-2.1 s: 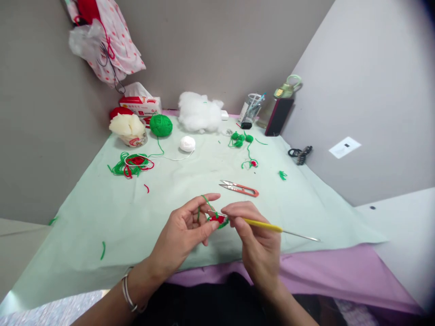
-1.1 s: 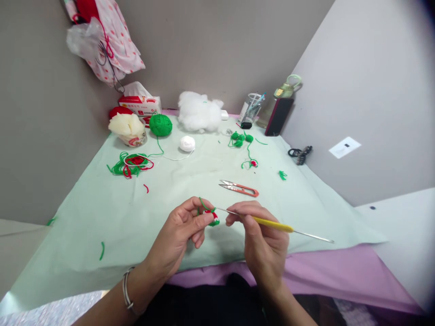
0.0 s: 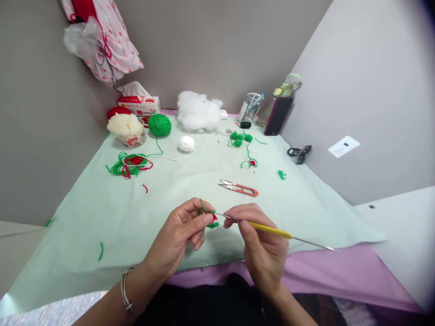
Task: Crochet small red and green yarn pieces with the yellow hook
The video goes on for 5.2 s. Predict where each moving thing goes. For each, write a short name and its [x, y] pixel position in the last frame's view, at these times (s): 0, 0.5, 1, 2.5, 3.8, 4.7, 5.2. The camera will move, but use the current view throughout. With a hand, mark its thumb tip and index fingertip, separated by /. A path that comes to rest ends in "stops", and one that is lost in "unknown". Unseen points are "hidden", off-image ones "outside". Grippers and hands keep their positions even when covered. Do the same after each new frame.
yellow crochet hook: [271, 230] [267, 227] [261, 224] [266, 213] [254, 217] [241, 243] [256, 218]
left hand: [220, 213]/[214, 213] [219, 214]/[215, 216] [220, 215]/[217, 200] [217, 209]/[218, 196] stops
right hand: [240, 219]/[229, 219] [238, 218]/[228, 219] [232, 216]/[223, 216] [238, 210]/[230, 209] [228, 211]/[218, 210] [223, 220]/[212, 212] [227, 214]/[217, 213]

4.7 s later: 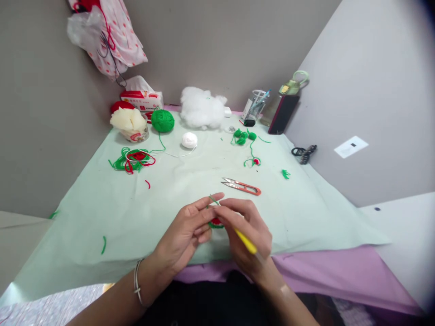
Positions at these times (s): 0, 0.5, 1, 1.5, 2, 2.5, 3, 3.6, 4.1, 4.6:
yellow crochet hook: [245, 241] [262, 217] [267, 209] [268, 211] [259, 212] [313, 198] [229, 177] [245, 157] [226, 169] [284, 152]
small red, white and green crochet piece: [216, 222] [217, 215] [212, 219] [218, 226] [221, 219] [208, 225] [199, 178] [206, 180] [209, 177] [256, 147]
left hand: [222, 205]/[223, 193] [224, 209]/[222, 191] [222, 206]/[218, 188] [229, 211]/[226, 193] [226, 210]/[221, 206] [218, 211]/[215, 201] [214, 176]/[216, 179] [211, 173]/[212, 175] [214, 172]/[207, 175] [215, 179]/[208, 184]
right hand: [227, 217]/[216, 209] [232, 211]/[222, 211] [241, 207]/[232, 205] [238, 204]/[230, 199] [234, 207]/[228, 205] [283, 181]/[275, 175] [211, 183]/[216, 193] [231, 156]/[225, 166] [208, 172]/[213, 182] [278, 143]/[277, 145]

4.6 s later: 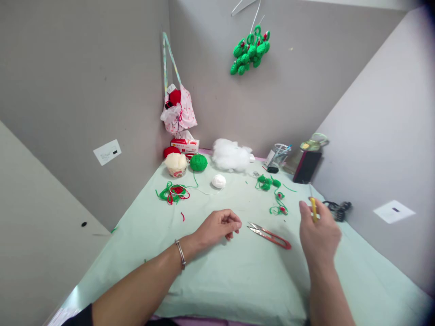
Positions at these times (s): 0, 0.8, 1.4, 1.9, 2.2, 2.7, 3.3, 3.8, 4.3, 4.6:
yellow crochet hook: [314, 208] [254, 213] [239, 207] [236, 214] [275, 193] [279, 186] [196, 216] [243, 220] [266, 199] [212, 201]
small red yarn ball: [177, 190] [204, 209] [225, 223] [224, 213] [261, 197] [263, 183] [247, 191] stops
loose green yarn bundle: [169, 194] [189, 199] [209, 205] [183, 186] [180, 189] stops
short red yarn scraps: [183, 217] [183, 217] [183, 217] [183, 217] [183, 217] [183, 217] [185, 216] [242, 211] [313, 205] [313, 205]
right hand: [307, 200]/[306, 199] [248, 215]/[239, 218] [224, 211]/[227, 204] [229, 221]/[234, 226] [265, 191]/[263, 202] [269, 181]/[269, 179] [194, 220]/[190, 218] [239, 222]/[238, 225] [259, 199]/[255, 201] [207, 205]/[206, 206]

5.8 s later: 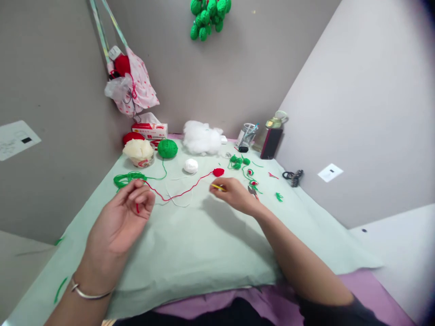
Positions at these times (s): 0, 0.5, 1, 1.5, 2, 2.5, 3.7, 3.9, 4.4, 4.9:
yellow crochet hook: [217, 187] [212, 230] [243, 225] [236, 229] [242, 229] [240, 229] [259, 252] [260, 248] [240, 270] [248, 227]
left hand: [136, 186]/[132, 183] [196, 200]/[203, 204] [211, 221]/[209, 227] [213, 226]/[213, 231] [209, 224]/[205, 229] [215, 231]/[214, 238] [208, 223]/[205, 230] [209, 224]/[205, 230] [213, 226]/[209, 235] [212, 224]/[211, 234]
right hand: [214, 189]/[212, 192] [200, 226]/[195, 222] [237, 216]/[226, 229] [210, 233]/[209, 233] [218, 232]/[215, 233] [215, 233]/[217, 235] [267, 239]/[235, 256] [251, 238]/[234, 243] [222, 243]/[216, 240] [235, 223]/[228, 225]

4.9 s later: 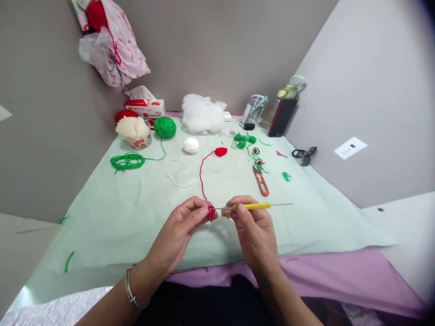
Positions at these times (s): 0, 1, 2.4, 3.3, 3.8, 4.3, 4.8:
yellow crochet hook: [251, 206] [255, 208] [261, 217] [260, 214] [263, 204] [259, 207] [262, 210]
left hand: [211, 204]/[210, 214] [205, 193]/[224, 220] [223, 207]/[221, 190] [229, 219]/[228, 195] [220, 217]/[227, 199] [226, 227]/[224, 192] [217, 199]/[227, 194]
right hand: [236, 202]/[229, 204] [246, 204]/[238, 213] [235, 209]/[227, 209] [237, 210]/[229, 211] [251, 201]/[243, 209] [240, 204]/[231, 206] [238, 207]/[230, 208]

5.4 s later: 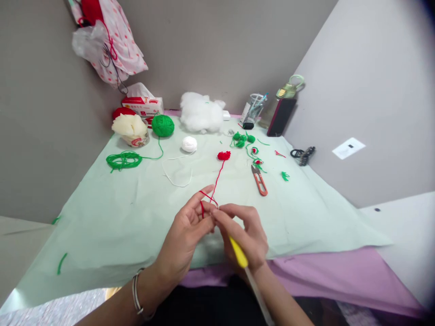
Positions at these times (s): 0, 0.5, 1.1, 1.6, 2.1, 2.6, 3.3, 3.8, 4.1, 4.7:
yellow crochet hook: [239, 253] [255, 209] [241, 248] [255, 244] [262, 239] [259, 217] [263, 211] [259, 215] [242, 248] [258, 227]
left hand: [222, 209]/[216, 187] [223, 215]/[224, 194] [224, 215]/[219, 193] [225, 216]/[224, 197] [220, 213]/[216, 190] [225, 215]/[226, 197] [220, 212]/[221, 196] [219, 206]/[222, 198] [223, 213]/[219, 193] [222, 212]/[220, 193]
right hand: [220, 222]/[213, 214] [231, 205]/[223, 205] [224, 219]/[215, 212] [225, 218]/[218, 211] [230, 225]/[217, 218] [233, 208]/[222, 209] [243, 205]/[232, 208] [235, 207]/[223, 207] [221, 220]/[212, 213] [229, 212]/[220, 209]

